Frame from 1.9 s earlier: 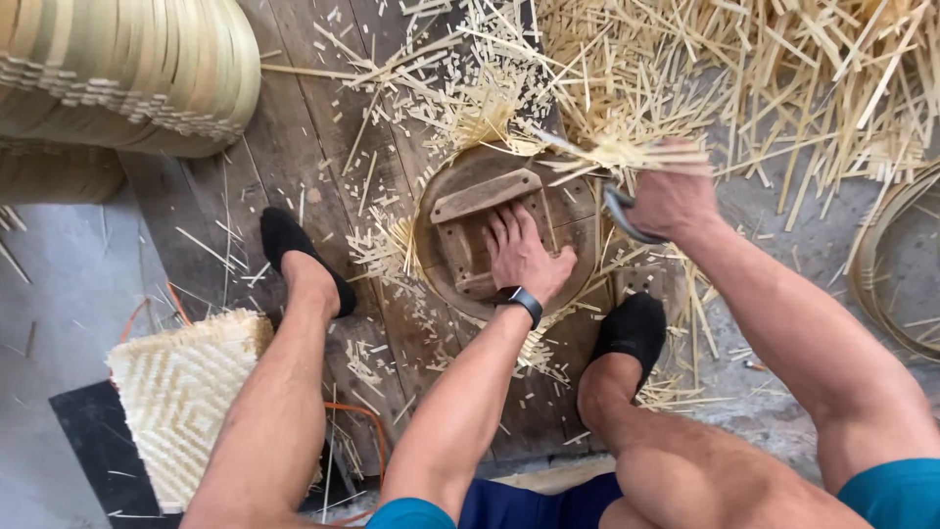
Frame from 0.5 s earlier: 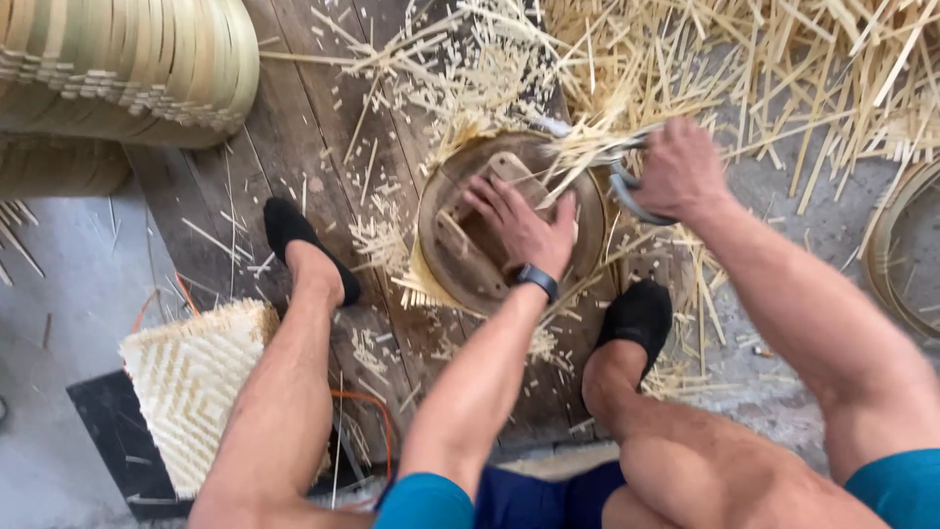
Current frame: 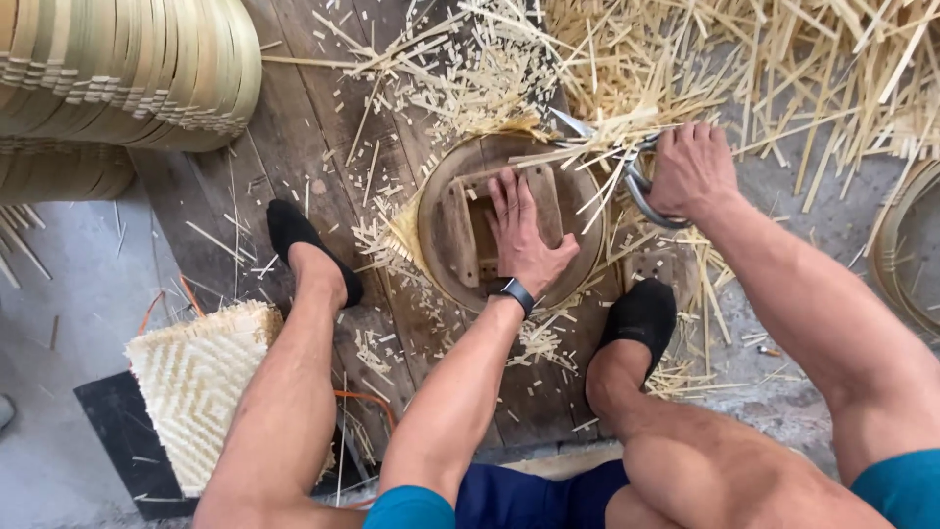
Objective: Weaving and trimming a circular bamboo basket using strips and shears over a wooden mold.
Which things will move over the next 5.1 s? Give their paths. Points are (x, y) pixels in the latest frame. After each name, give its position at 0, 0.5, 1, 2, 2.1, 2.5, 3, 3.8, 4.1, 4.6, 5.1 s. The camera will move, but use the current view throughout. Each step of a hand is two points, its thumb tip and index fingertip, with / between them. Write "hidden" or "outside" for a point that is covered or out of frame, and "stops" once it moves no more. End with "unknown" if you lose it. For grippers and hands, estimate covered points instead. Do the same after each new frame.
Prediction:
large metal shears: (627, 162) (617, 167) (617, 175) (631, 183) (648, 176) (642, 188) (655, 189) (597, 177) (665, 186) (742, 170) (742, 170)
round wooden mold: (510, 223) (517, 227) (512, 229) (507, 236) (508, 229) (509, 231) (513, 233) (511, 241) (510, 243) (522, 259) (522, 257)
round woven bamboo basket: (510, 226) (517, 228) (512, 231) (506, 237) (508, 229) (508, 233) (513, 235) (510, 243) (510, 243) (521, 259) (518, 258)
left hand: (568, 240)/(515, 172) (572, 254)/(533, 178) (554, 277)/(552, 197) (572, 272)/(524, 210) (570, 278)/(527, 212) (555, 296)/(534, 218) (535, 314)/(545, 240) (502, 305)/(540, 263) (498, 308)/(532, 274) (564, 158)/(555, 157) (565, 171)/(546, 165)
right hand: (638, 181)/(680, 145) (654, 191)/(666, 164) (630, 183)/(665, 166) (645, 195)/(674, 199) (653, 200)/(687, 202) (658, 182)/(674, 180) (660, 192)/(686, 185) (619, 182)/(652, 168) (671, 173)/(684, 188) (642, 230)/(642, 228) (610, 239)/(610, 246)

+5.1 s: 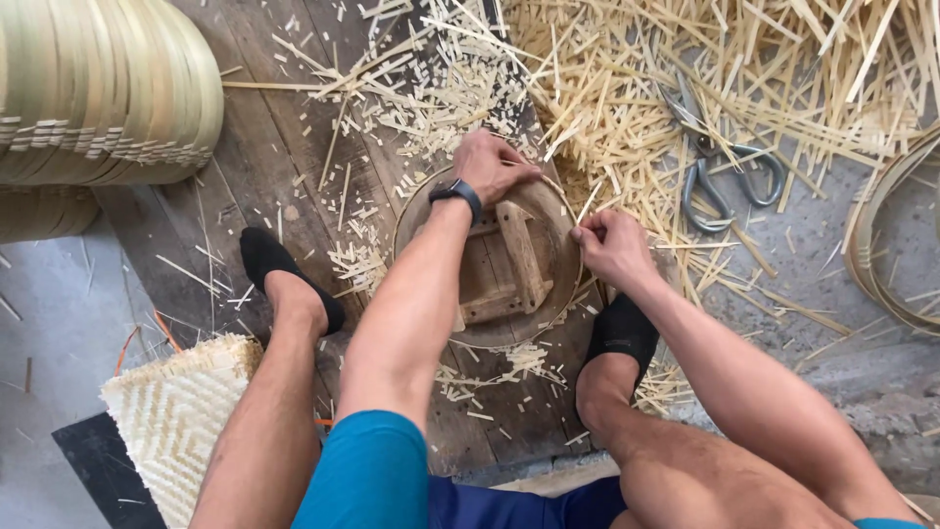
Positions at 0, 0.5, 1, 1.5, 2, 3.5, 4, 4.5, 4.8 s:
round wooden mold: (492, 257) (484, 258) (492, 247) (492, 223) (466, 228) (530, 247) (517, 240) stops
round woven bamboo basket: (489, 257) (485, 257) (493, 245) (493, 222) (439, 218) (411, 194) (476, 215) (437, 149) outside
left hand: (531, 164)/(512, 158) (410, 216)/(405, 211) (419, 295)/(417, 295) (459, 312)/(460, 310) (409, 295)/(387, 276) (259, 194)/(287, 198) (556, 238)/(517, 192) (403, 274)/(413, 261) outside
right hand: (581, 233)/(582, 240) (569, 280)/(577, 270) (577, 279)/(585, 278) (575, 260)/(586, 262) (493, 250)/(494, 217) (601, 233)/(556, 233) (601, 290)/(606, 292) (608, 290)/(613, 293) (614, 289)/(620, 294)

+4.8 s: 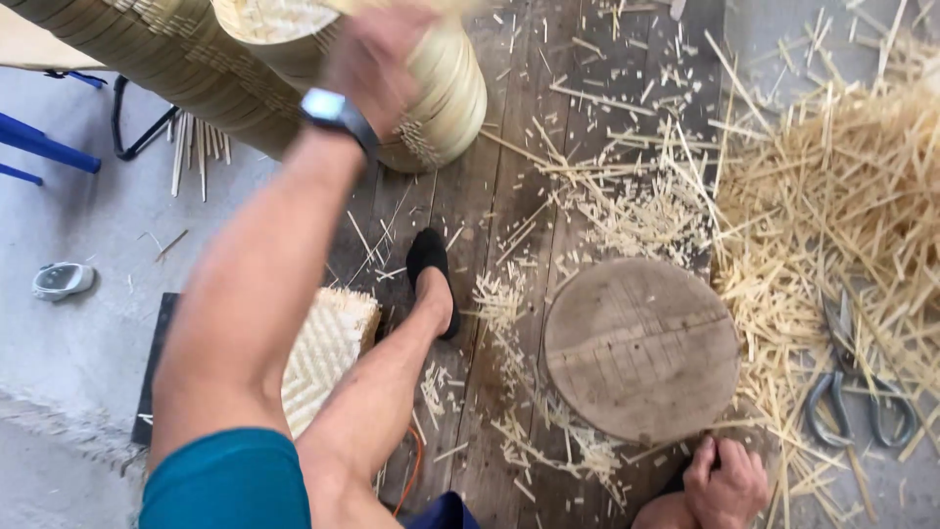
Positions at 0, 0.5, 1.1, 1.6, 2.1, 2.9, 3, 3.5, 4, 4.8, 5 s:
round wooden mold: (640, 350) (640, 350) (640, 350) (610, 341) (596, 326) (596, 326) (596, 326) (596, 326) hidden hidden hidden
round woven bamboo basket: (411, 7) (281, 5) (272, 14) (272, 14) hidden hidden hidden hidden hidden hidden hidden
square woven bamboo mat: (323, 353) (323, 353) (323, 353) (278, 378) (308, 326) (615, 326) (614, 323) (661, 318) (605, 316) (573, 311) (572, 308)
left hand: (405, 51)/(418, 42) (301, 25)/outside (349, 137)/(321, 76) (331, 385)/(330, 384) (244, 290)/(243, 283) (524, 319)/(512, 310) (524, 321)/(509, 311) (587, 373)/(583, 371) (521, 324)/(505, 306) (500, 315)/(486, 301) (500, 314)/(485, 302)
right hand: (708, 438)/(712, 446) (709, 444)/(714, 440) (711, 442)/(716, 449) (650, 422)/(643, 439) (691, 409)/(687, 409) (642, 369)/(684, 332) (611, 376)/(635, 328) (602, 373)/(617, 327) (836, 381)/(884, 360) outside outside

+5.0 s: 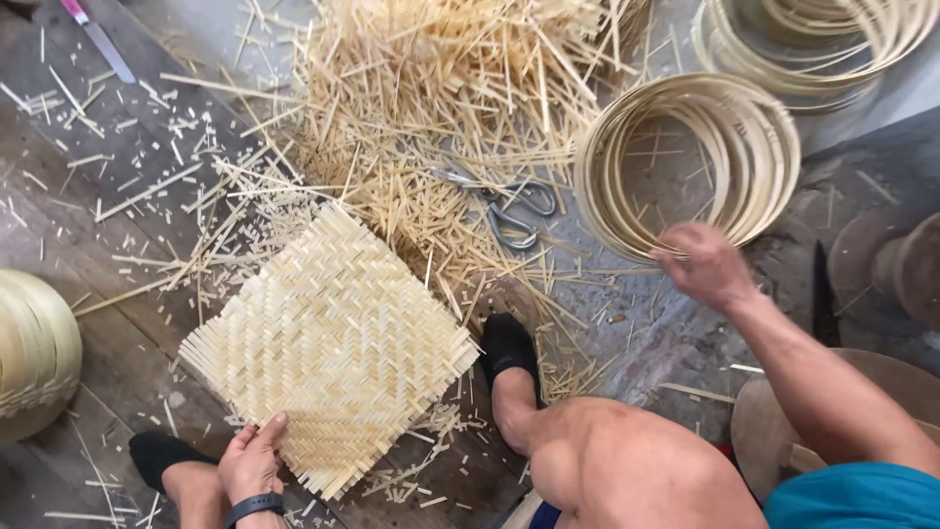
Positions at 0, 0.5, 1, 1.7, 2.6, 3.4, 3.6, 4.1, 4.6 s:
thin bamboo hoop: hidden (702, 156) (697, 146) (753, 126) (382, 316) (311, 291) (306, 303) (248, 288) (326, 304)
left hand: (282, 414)/(264, 417) (285, 411)/(262, 418) (291, 407)/(268, 413) (284, 412)/(255, 418) (204, 341)/(246, 370) (151, 352)/(183, 369) (135, 366)/(160, 379) (139, 391)/(159, 402) (244, 389)/(239, 377)
right hand: (658, 247)/(669, 231) (816, 141)/(815, 139) (803, 129)/(813, 125) (894, 29)/(893, 21) (344, 153)/(401, 177) (408, 182)/(383, 174) (396, 204)/(375, 200) (393, 244)/(367, 200) (406, 253)/(405, 238)

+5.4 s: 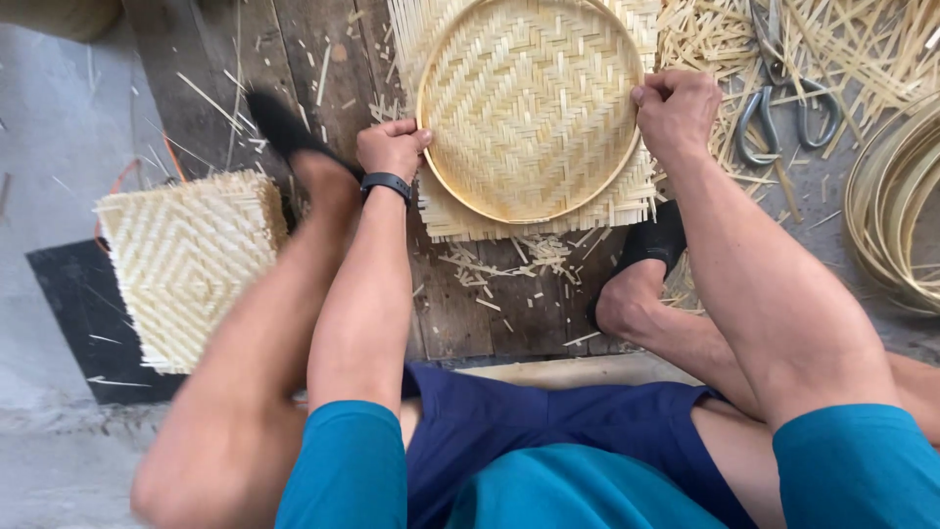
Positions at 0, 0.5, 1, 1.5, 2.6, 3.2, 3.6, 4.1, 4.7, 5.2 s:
square woven bamboo mat: (532, 110) (532, 110) (532, 110) (543, 81) (528, 114) (521, 135) (523, 131) (531, 139) (523, 103) (523, 121)
thin bamboo hoop: (530, 106) (529, 112) (520, 113) (547, 118) (527, 136) (520, 146) (527, 135) (534, 141) (522, 111) (522, 126)
left hand: (427, 135)/(420, 127) (429, 142)/(421, 132) (422, 144)/(414, 141) (517, 1)/outside outside/(503, 25) (512, 7)/(490, 38) (413, 49)/(423, 83) (419, 70)/(431, 129) (392, 102)/(386, 106) (401, 112)/(422, 112)
right hand: (640, 95)/(644, 90) (638, 95)/(645, 89) (633, 101)/(640, 94) (489, 224)/(491, 164) outside outside/(602, 24) (444, 22)/(498, 36) (467, 4)/outside (837, 109)/(837, 101) (639, 70)/(615, 92)

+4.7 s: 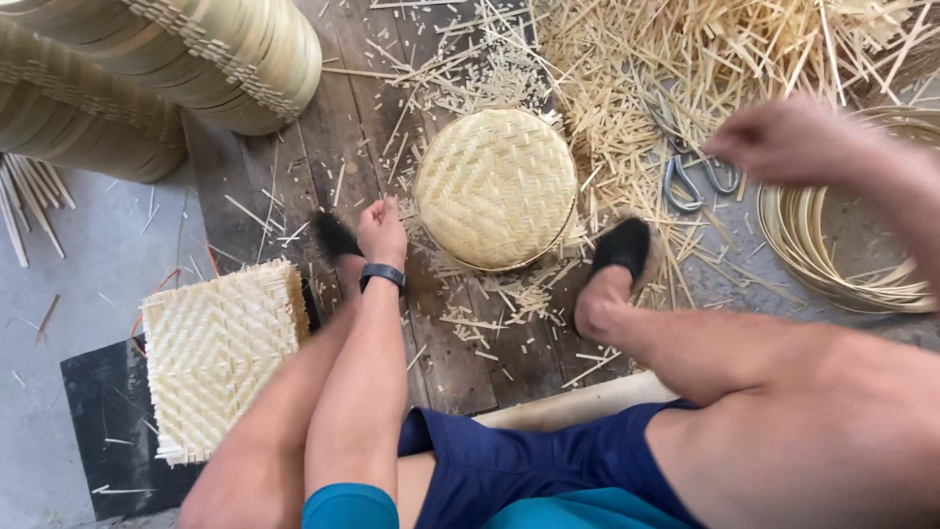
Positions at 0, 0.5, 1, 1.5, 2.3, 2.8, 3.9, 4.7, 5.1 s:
large metal shears: (683, 150) (683, 150) (683, 150) (685, 160) (614, 186) (602, 168) (609, 170) (586, 161) (587, 157)
square woven bamboo mat: (495, 188) (497, 202) (511, 185) (517, 199) (517, 198) (516, 203) (506, 202) stops
thin bamboo hoop: (495, 194) (497, 205) (511, 188) (517, 198) (515, 195) (515, 199) stops
left hand: (392, 199)/(388, 204) (400, 207)/(417, 206) (395, 171)/(426, 180) (516, 142)/(451, 184) (563, 190)/(517, 145) (559, 199)/(518, 151) (552, 229)/(531, 174) (559, 232)/(520, 184) (552, 250)/(528, 196)
right hand: (706, 151)/(712, 148) (579, 152)/(566, 171) (610, 148)/(592, 159) (682, 210)/(707, 184) (612, 212)/(637, 198) (598, 190)/(631, 170) (623, 181)/(640, 180) (605, 174)/(617, 155) (599, 173)/(623, 150)

